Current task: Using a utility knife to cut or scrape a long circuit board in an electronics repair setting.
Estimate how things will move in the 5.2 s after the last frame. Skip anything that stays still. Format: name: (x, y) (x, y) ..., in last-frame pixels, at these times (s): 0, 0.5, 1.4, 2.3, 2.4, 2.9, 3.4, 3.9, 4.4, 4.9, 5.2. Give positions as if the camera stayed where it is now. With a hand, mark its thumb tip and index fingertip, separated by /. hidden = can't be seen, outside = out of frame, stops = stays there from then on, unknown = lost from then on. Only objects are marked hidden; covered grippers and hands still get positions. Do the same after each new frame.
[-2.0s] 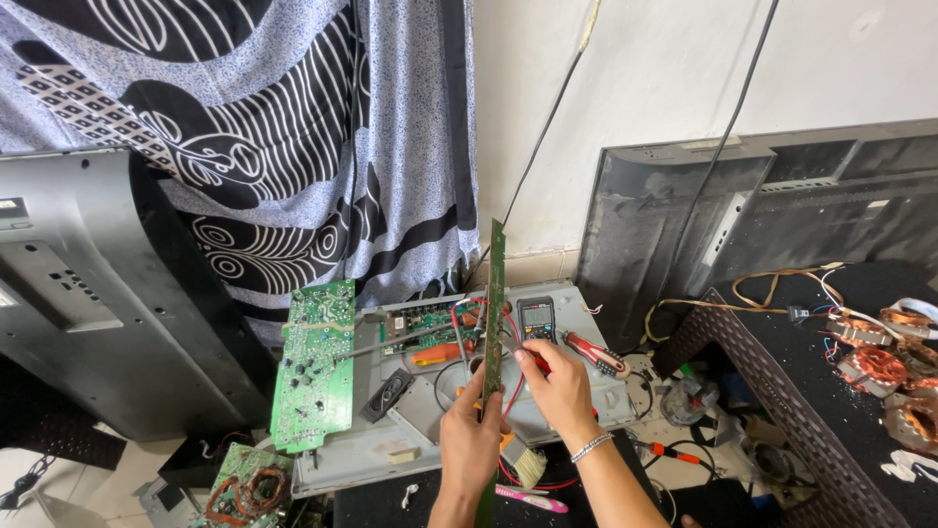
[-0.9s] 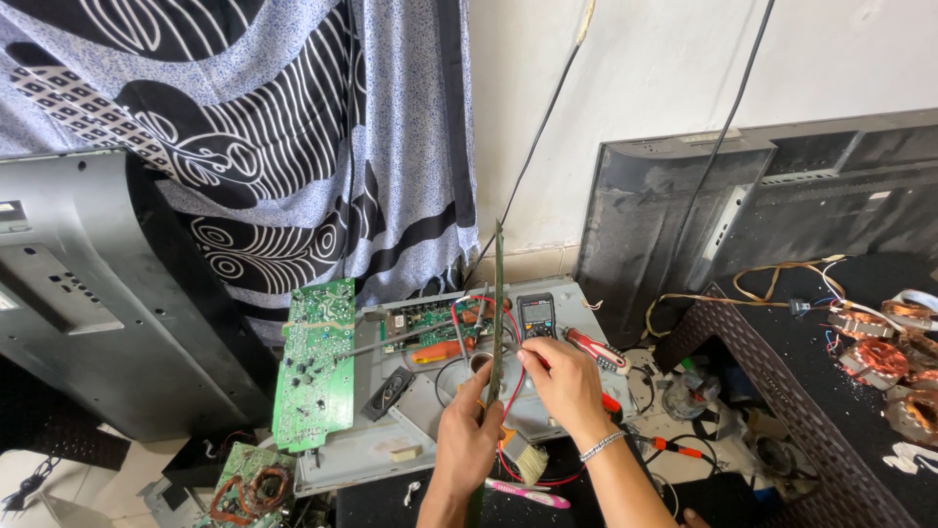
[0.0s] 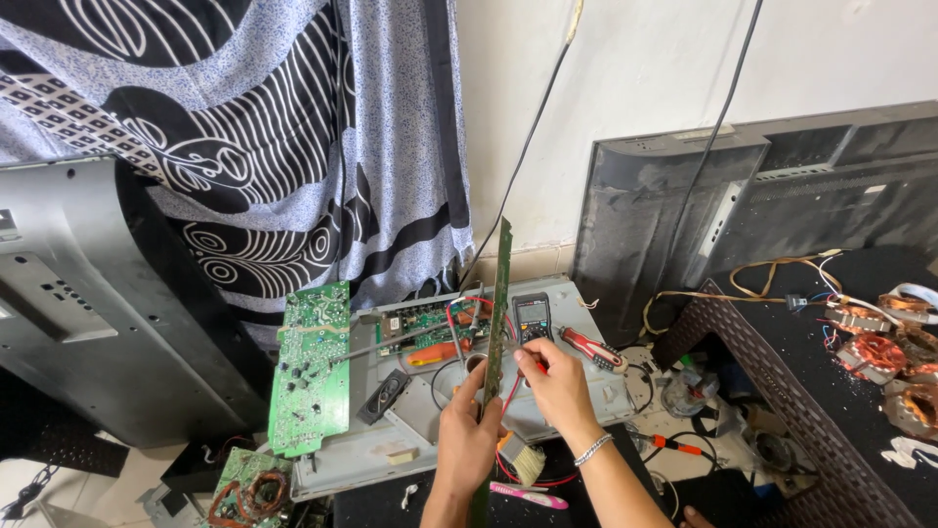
red utility knife: (544, 368) (547, 360) (533, 371) stops
right hand: (518, 355)/(518, 362) (523, 354)/(523, 350) (531, 346)/(529, 339) (505, 367)/(506, 355) stops

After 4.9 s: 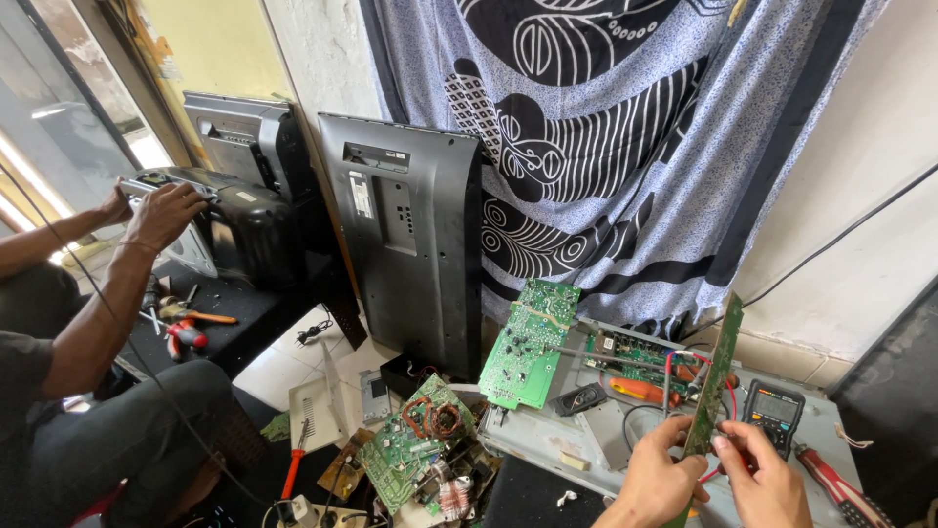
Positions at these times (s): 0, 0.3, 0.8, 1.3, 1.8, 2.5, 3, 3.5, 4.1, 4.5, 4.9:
long narrow green circuit board: (705, 417) (707, 415) (706, 417) (705, 416) (703, 418) (689, 423) stops

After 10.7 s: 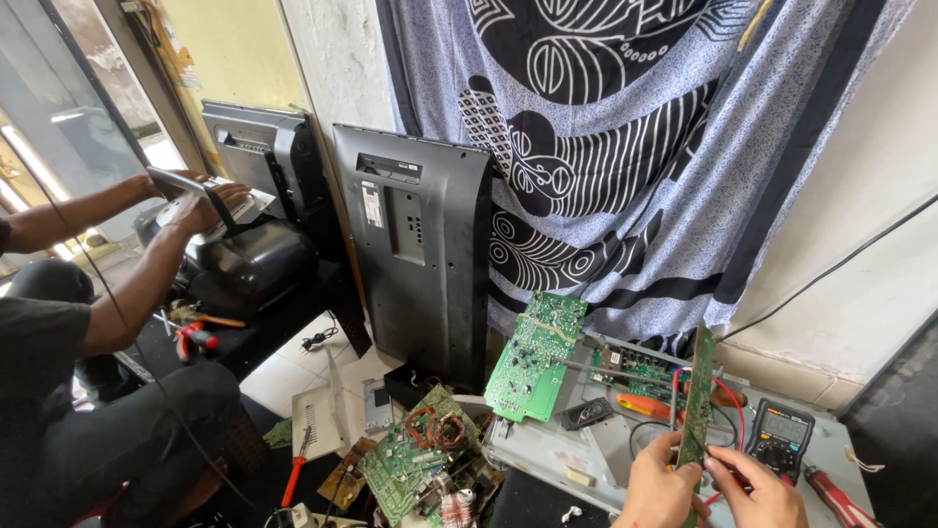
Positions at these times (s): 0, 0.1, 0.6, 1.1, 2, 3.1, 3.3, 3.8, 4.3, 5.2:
long narrow green circuit board: (693, 433) (695, 433) (694, 432) (693, 433) (692, 432) (692, 434) (692, 435) (691, 434) (694, 457) (699, 449)
red utility knife: (739, 478) (740, 479) (739, 478) (738, 480) (738, 479) (738, 477) (739, 478) (739, 481) (755, 493) (766, 482)
right hand: (709, 466)/(709, 455) (710, 466)/(710, 455) (711, 465)/(710, 455) (709, 465)/(707, 455) (707, 465)/(707, 454) (709, 465)/(708, 453) (709, 466)/(709, 453) (710, 468)/(707, 451) (721, 465)/(717, 450) (739, 459)/(736, 447)

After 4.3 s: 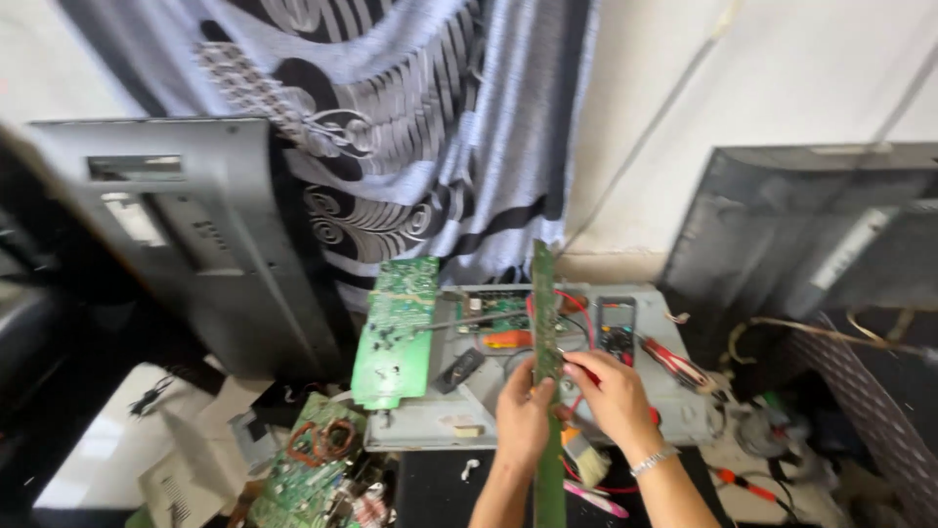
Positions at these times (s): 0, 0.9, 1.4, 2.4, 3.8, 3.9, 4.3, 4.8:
long narrow green circuit board: (547, 373) (549, 364) (546, 357) (543, 355) (563, 366) stops
red utility knife: (598, 381) (603, 369) (598, 370) (600, 366) (617, 372) (624, 365) (622, 372) (623, 353)
right hand: (569, 370)/(564, 357) (581, 359)/(577, 349) (576, 363)/(572, 355) (577, 358)/(576, 351) (590, 349)/(594, 353) (600, 343)/(602, 345) (592, 349)/(593, 349) (601, 345)/(606, 343)

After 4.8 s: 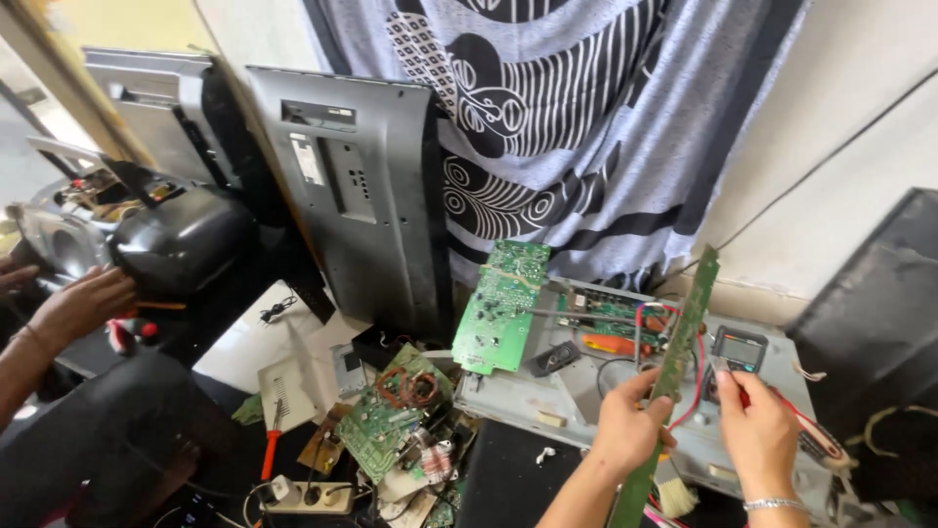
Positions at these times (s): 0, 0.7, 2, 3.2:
long narrow green circuit board: (668, 384) (670, 378) (663, 373) (651, 350)
left hand: (666, 401)/(672, 372) (668, 397)/(675, 371) (662, 393)/(669, 364) (653, 375)/(653, 348)

